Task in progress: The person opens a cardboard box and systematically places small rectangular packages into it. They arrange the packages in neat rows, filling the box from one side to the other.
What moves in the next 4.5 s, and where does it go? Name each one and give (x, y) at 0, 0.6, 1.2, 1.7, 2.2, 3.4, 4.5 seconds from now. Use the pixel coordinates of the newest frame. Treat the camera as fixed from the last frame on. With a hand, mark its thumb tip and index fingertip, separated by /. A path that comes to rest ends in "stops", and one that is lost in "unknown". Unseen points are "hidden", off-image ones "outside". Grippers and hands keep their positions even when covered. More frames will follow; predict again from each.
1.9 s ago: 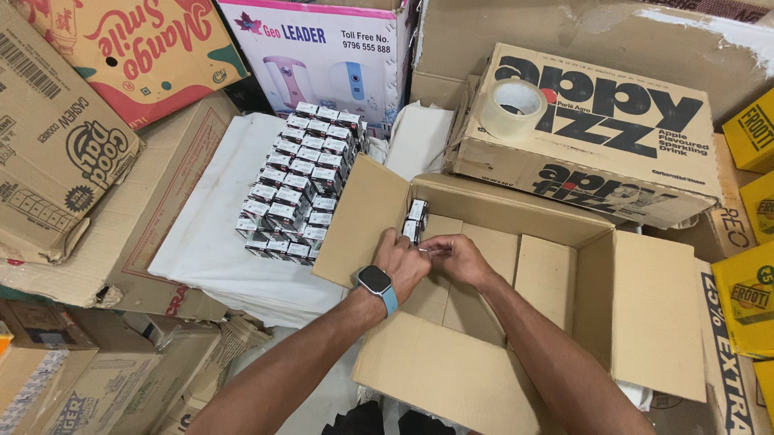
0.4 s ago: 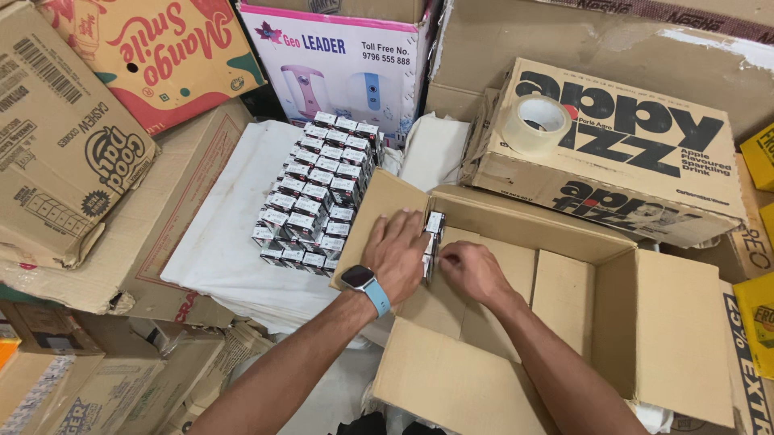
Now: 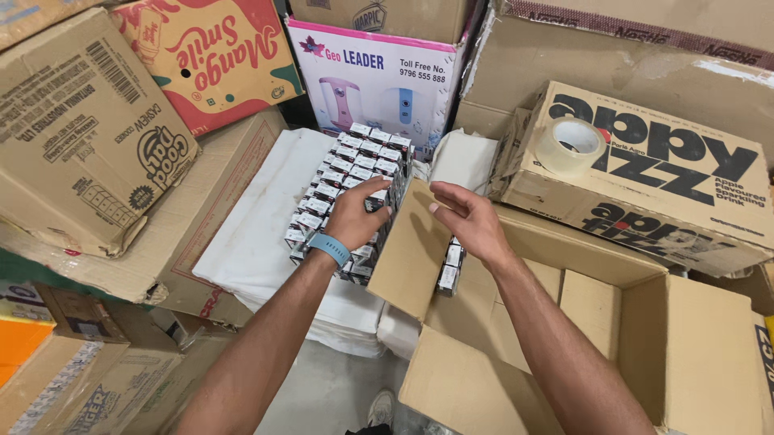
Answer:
small black-and-white package: (379, 197) (379, 197) (375, 196) (378, 196) (393, 169) (464, 301) (454, 313)
left hand: (386, 210)/(391, 181) (349, 204)/(352, 189) (367, 203)/(370, 187) (368, 202)/(367, 187) (385, 173)/(386, 153) (460, 313)/(456, 293) (448, 295)/(447, 297)
right hand: (432, 211)/(433, 183) (378, 210)/(381, 189) (378, 209)/(389, 188) (377, 207)/(388, 186) (397, 185)/(406, 156) (474, 307)/(463, 282) (455, 320)/(457, 313)

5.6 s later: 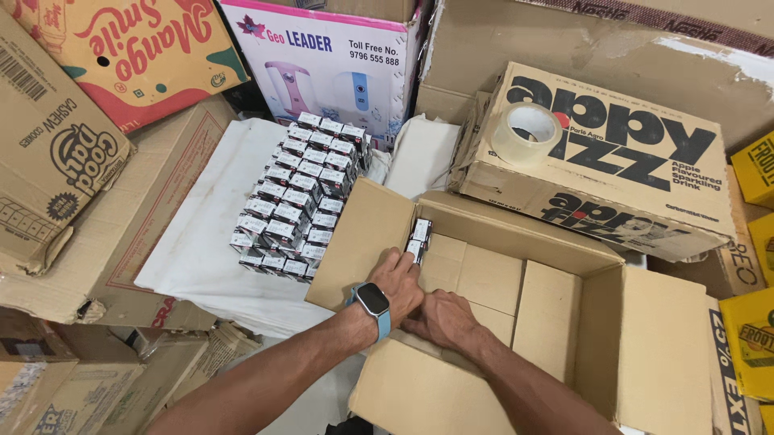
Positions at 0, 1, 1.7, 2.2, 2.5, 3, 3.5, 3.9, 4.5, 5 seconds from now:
small black-and-white package: (411, 312) (414, 292) stops
small black-and-white package: (333, 179) (333, 179) (333, 179) (333, 173) (333, 154) (408, 220) (413, 308) (402, 313) (392, 323) (388, 322)
left hand: (410, 290)/(409, 290) (336, 206)/(352, 170) (323, 182)/(330, 163) (326, 180)/(335, 161) (330, 164)/(341, 141) (402, 232)/(421, 204) (415, 321)/(417, 298) (399, 318)/(393, 302) (388, 316)/(391, 304) (391, 305)/(391, 302)
right hand: (402, 320)/(421, 319) (372, 212)/(376, 169) (345, 195)/(349, 168) (340, 189)/(344, 170) (341, 172)/(345, 150) (419, 233)/(415, 203) (426, 311)/(411, 295) (417, 314)/(398, 304) (394, 323)/(390, 309) (396, 319)/(397, 309)

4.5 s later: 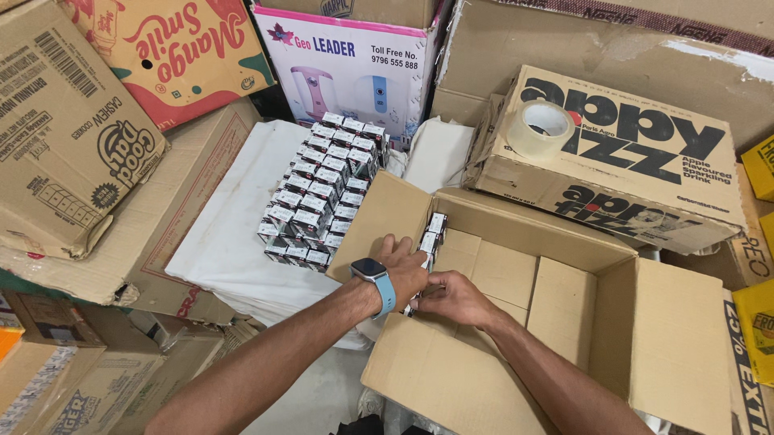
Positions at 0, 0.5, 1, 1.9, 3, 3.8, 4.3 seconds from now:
open plain cardboard box: (528, 311) (528, 311) (528, 311) (513, 307) (541, 293) (548, 283) (554, 282)
small black-and-white package: (412, 303) (409, 304) (404, 305) (446, 286) stops
left hand: (406, 301)/(410, 290) (409, 291)/(409, 288) (411, 283)/(403, 283) (409, 256)/(426, 215) (445, 248)/(451, 208) (450, 237)/(453, 199) (454, 235)/(458, 199)
right hand: (413, 308)/(409, 295) (414, 306)/(415, 297) (403, 309)/(412, 295) (553, 258)/(553, 236) (600, 231)/(613, 218) (611, 231)/(618, 209) (603, 241)/(613, 220)

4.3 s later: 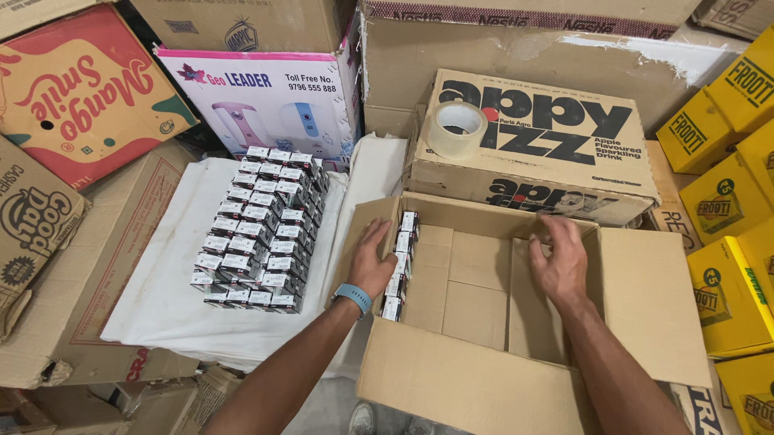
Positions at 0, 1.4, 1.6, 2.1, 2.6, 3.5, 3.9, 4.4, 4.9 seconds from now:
small black-and-white package: (287, 191) (287, 191) (287, 191) (289, 188) (340, 175) (446, 235) (437, 230) (436, 236) (432, 231)
left hand: (391, 257)/(390, 220) (271, 208)/(273, 188) (273, 204)/(276, 185) (274, 197)/(280, 181) (325, 179)/(331, 159) (442, 248)/(443, 228) (435, 240)/(441, 237) (424, 228)/(428, 228) (364, 189)/(371, 172)
right hand: (536, 240)/(540, 219) (297, 202)/(298, 175) (293, 200)/(292, 178) (293, 197)/(296, 176) (350, 187)/(351, 157) (456, 235)/(452, 217) (447, 241)/(440, 218) (439, 242)/(437, 229) (392, 193)/(387, 173)

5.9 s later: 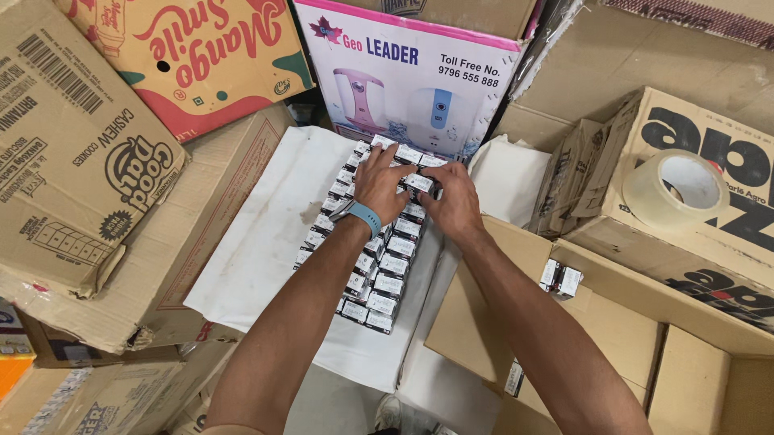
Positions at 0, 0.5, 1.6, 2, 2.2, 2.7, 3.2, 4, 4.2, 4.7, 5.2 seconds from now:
small black-and-white package: (418, 185) (430, 186) (586, 304) (566, 314) stops
small black-and-white package: (433, 162) (433, 162) (433, 162) (433, 162) (433, 162) (433, 162) (433, 164) (433, 169) (435, 169) (449, 155) (523, 177)
left hand: (408, 191)/(415, 168) (422, 190)/(426, 169) (598, 330)/(585, 301) (572, 343)/(567, 333) (570, 343)/(565, 332) (565, 325)/(575, 298) (466, 211)/(476, 181) (424, 174)/(431, 153) (424, 177)/(432, 156) (439, 164)/(444, 140) (528, 200)/(527, 165)
right hand: (422, 196)/(424, 170) (440, 193)/(436, 168) (594, 334)/(608, 294) (572, 341)/(573, 302) (578, 346)/(581, 305) (578, 336)/(577, 321) (521, 239)/(525, 202) (433, 182)/(439, 154) (434, 184)/(438, 156) (450, 174)/(460, 139) (520, 199)/(546, 156)

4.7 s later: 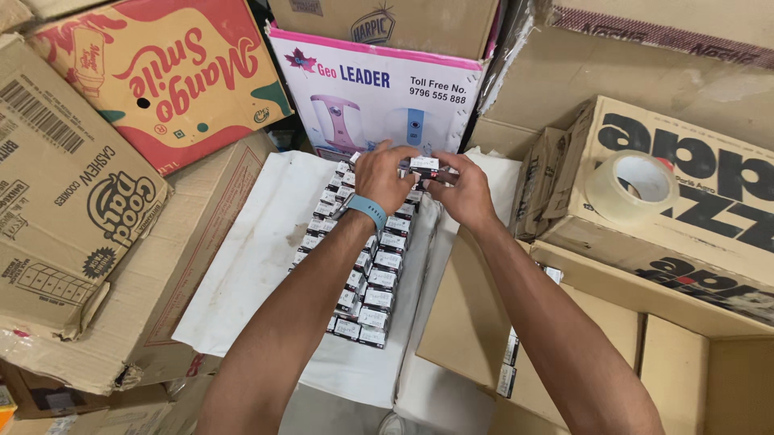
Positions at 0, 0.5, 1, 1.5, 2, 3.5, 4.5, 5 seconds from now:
small black-and-white package: (424, 167) (494, 183) (568, 292) (551, 336) (547, 345) (536, 345) stops
small black-and-white package: (338, 302) (338, 302) (338, 302) (338, 302) (338, 302) (338, 302) (337, 308) (374, 296)
left hand: (416, 177)/(418, 153) (500, 203)/(496, 171) (580, 310)/(564, 277) (545, 348)/(545, 334) (536, 344)/(547, 329) (447, 315)/(458, 276) (319, 317)/(324, 289) (355, 308)/(366, 276)
right hand: (426, 185)/(433, 151) (493, 203)/(512, 161) (568, 322)/(576, 268) (559, 365)/(553, 315) (560, 367)/(547, 324) (506, 331)/(502, 278) (343, 326)/(347, 299) (383, 319)/(385, 286)

